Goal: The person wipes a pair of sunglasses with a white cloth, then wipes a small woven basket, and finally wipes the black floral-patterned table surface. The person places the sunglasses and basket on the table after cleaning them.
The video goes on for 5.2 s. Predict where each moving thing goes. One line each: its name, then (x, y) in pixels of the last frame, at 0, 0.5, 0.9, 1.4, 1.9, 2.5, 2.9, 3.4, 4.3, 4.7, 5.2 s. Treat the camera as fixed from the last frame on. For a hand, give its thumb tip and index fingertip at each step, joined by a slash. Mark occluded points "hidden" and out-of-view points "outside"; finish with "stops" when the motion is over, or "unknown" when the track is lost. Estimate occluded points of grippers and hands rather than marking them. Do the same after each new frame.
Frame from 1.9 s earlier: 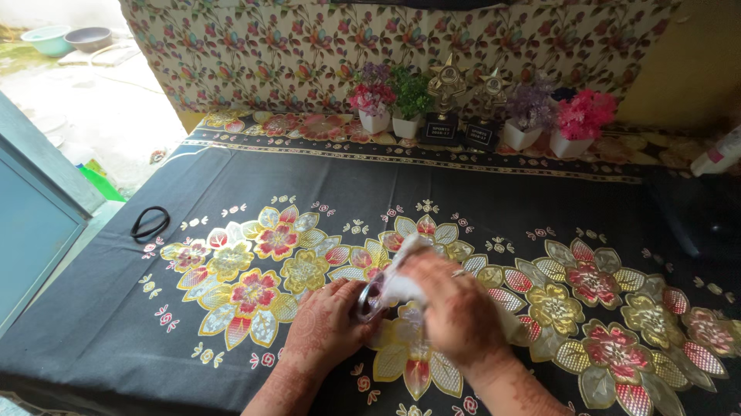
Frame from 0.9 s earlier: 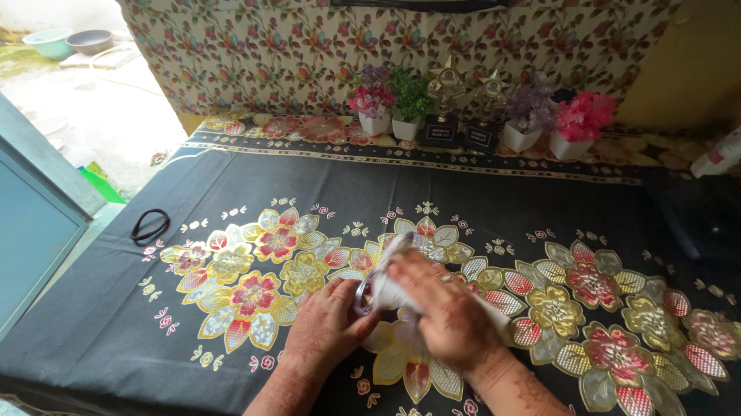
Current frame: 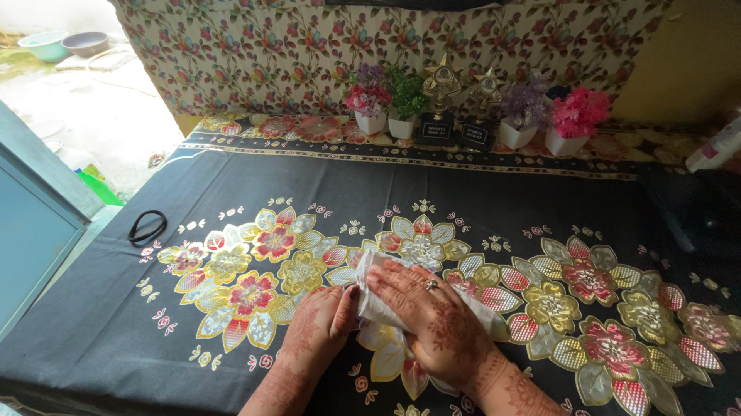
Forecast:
purple-tinted sunglasses: hidden hidden (380, 287) (380, 279) (382, 281) (386, 274) (390, 280) (384, 283) (383, 278) (401, 258) (404, 258)
white cloth: (388, 298) (389, 301) (440, 295) (410, 315) (411, 311) (404, 311) (406, 317) (418, 305) (410, 313) (389, 296) (390, 296)
left hand: (353, 292)/(350, 309) (357, 293)/(350, 308) (349, 287)/(346, 304) (353, 290)/(344, 305) (359, 292)/(351, 302) (363, 294)/(349, 303) (372, 303)/(361, 284) (377, 312)/(369, 292) (377, 313)/(368, 276) (381, 320)/(366, 278) (376, 324)/(363, 279)
right hand: (411, 324)/(375, 284) (404, 313)/(381, 280) (454, 282)/(444, 255) (410, 315)/(396, 275) (404, 304)/(414, 282) (405, 324)/(381, 282) (406, 317)/(393, 300) (419, 305)/(413, 283) (411, 316)/(396, 311) (403, 331)/(376, 303) (407, 330)/(374, 304)

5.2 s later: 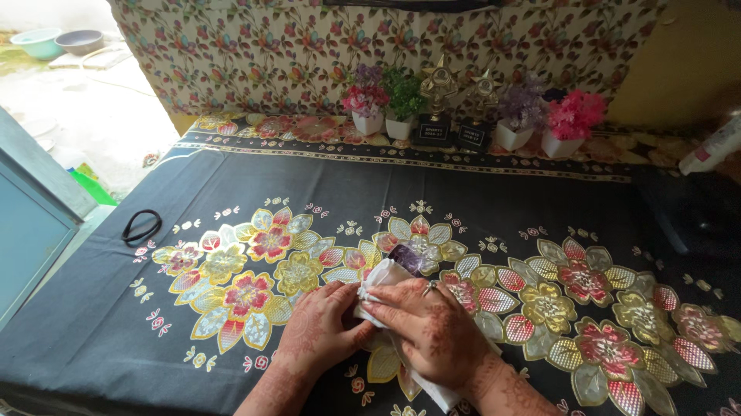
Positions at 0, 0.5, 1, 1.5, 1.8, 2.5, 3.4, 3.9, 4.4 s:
purple-tinted sunglasses: (402, 259) (402, 257) (401, 256) (400, 255) (409, 301) (428, 325) (404, 343) (409, 334) (410, 336)
white cloth: (388, 297) (386, 295) (394, 294) (405, 319) (455, 312) (443, 320) (442, 322) (453, 329) (453, 328)
left hand: (374, 325)/(361, 280) (374, 319)/(360, 281) (375, 318)/(362, 287) (376, 321)/(367, 278) (376, 323)/(401, 288) (397, 355)/(395, 324) (400, 363)/(399, 327) (399, 365)/(389, 331) (399, 364)/(390, 331)
right hand: (405, 331)/(372, 305) (402, 327)/(372, 301) (414, 325)/(379, 289) (418, 322)/(380, 296) (481, 287)/(449, 252) (411, 376)/(409, 332) (435, 350)/(420, 325) (453, 330)/(444, 308) (460, 335)/(443, 313)

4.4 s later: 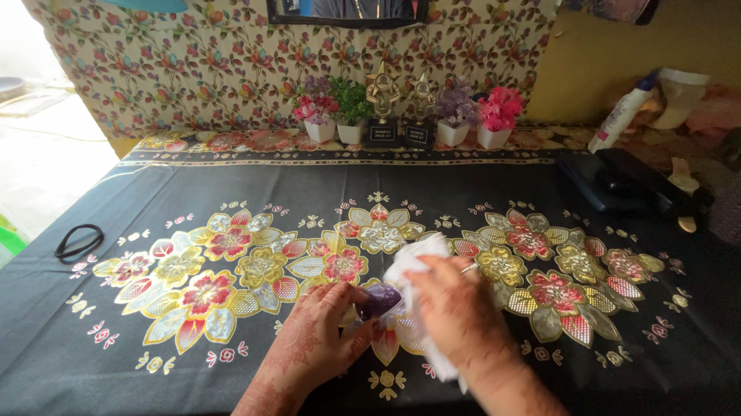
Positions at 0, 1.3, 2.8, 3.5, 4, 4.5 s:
purple-tinted sunglasses: (380, 300) (376, 306) (382, 212) (467, 179) (503, 168) (510, 163)
white cloth: (419, 289) (430, 287) (462, 280) stops
left hand: (372, 328)/(361, 299) (368, 336)/(364, 285) (370, 262)/(353, 222) (489, 241)/(475, 213) (462, 194)/(445, 158) (478, 169)/(463, 160)
right hand: (426, 292)/(408, 274) (446, 306)/(426, 267) (461, 251)/(449, 222) (483, 207)/(477, 194) (519, 182)/(518, 165) (521, 178)/(533, 157)

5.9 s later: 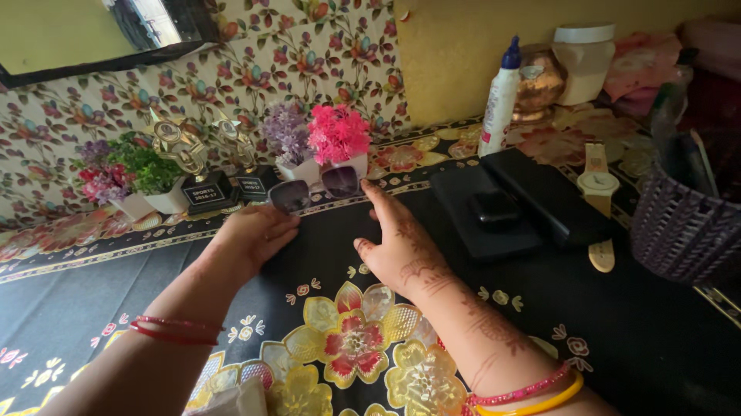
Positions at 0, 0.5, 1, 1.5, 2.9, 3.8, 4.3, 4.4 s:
purple-tinted sunglasses: (316, 188) (317, 189) (312, 189) (291, 201) stops
white cloth: (235, 401) (235, 401) (235, 401) (235, 401) (312, 371) (270, 390) (240, 401) (233, 402)
small dark woven basket with pens: (688, 220) (688, 220) (688, 220) (688, 220) (688, 220) outside (411, 221) (304, 264)
left hand: (274, 214)/(281, 210) (280, 204)/(283, 201) (277, 207)/(275, 205) (256, 247)/(256, 231) (216, 312)/(205, 301) (155, 338)/(168, 326) (104, 358)/(118, 342) (91, 368)/(104, 350)
right hand: (358, 245)/(365, 181) (358, 243)/(363, 184) (357, 244)/(359, 186) (352, 246)/(350, 194) (383, 291)/(369, 270) (672, 256)/(713, 206) (429, 251)/(422, 201) (324, 305)/(308, 259)

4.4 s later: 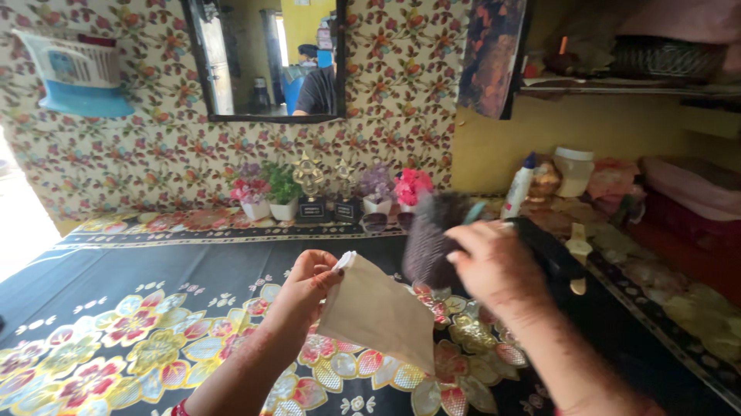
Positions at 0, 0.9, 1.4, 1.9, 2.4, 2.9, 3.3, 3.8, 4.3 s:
white cloth: (379, 312) (383, 312) (471, 273) (396, 295) (382, 252) (371, 248) (350, 243) (359, 242) (380, 247)
small dark woven basket with pens: (435, 243) (379, 245) (379, 245) (372, 261) (352, 264) (346, 272) (334, 267) (344, 271) (350, 271)
left hand: (337, 271)/(334, 267) (355, 272)/(354, 260) (370, 290)/(351, 245) (377, 293)/(351, 276) (352, 287)/(330, 287) (342, 298)/(330, 295) (340, 289)/(331, 289) (340, 291)/(333, 290) (341, 296)/(334, 291)
right hand: (454, 255)/(451, 235) (399, 317)/(381, 262) (488, 279)/(500, 231) (401, 288)/(408, 261) (375, 247)/(374, 237) (368, 257)/(373, 234) (359, 268)/(360, 241) (365, 251)/(365, 237) (382, 256)/(376, 253)

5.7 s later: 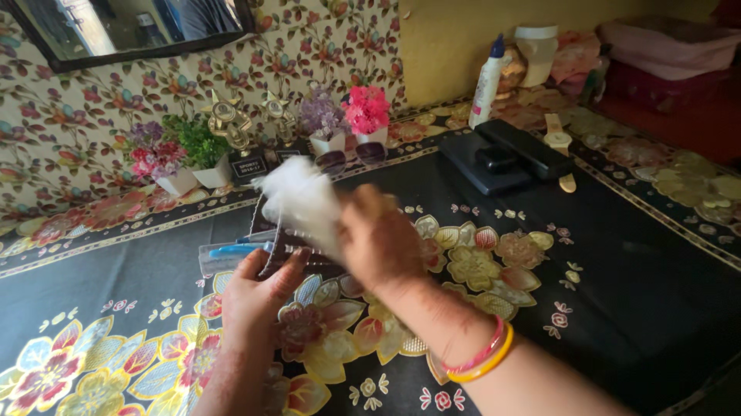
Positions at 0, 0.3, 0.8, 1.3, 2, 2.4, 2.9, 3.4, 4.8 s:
white cloth: (301, 203) (297, 209) (290, 213) (289, 213) (368, 216) (358, 204) (362, 219) (357, 221) (361, 216)
small dark woven basket with pens: (289, 240) (276, 246) (279, 256) (267, 253) (322, 235) (314, 229) (310, 229) (310, 238) (325, 226)
left hand: (300, 261)/(287, 254) (306, 265)/(289, 256) (299, 262)/(290, 258) (297, 262)/(282, 255) (320, 281)/(288, 277) (304, 266)/(276, 250) (304, 264)/(287, 246) (298, 261)/(287, 242) (324, 228)/(312, 219)
right hand: (347, 228)/(333, 197) (338, 238)/(339, 227) (326, 247)/(328, 232) (329, 241)/(325, 220) (368, 206)/(370, 202) (359, 223)/(350, 199) (363, 222)/(350, 201) (361, 218)/(346, 198) (368, 218)/(353, 191)

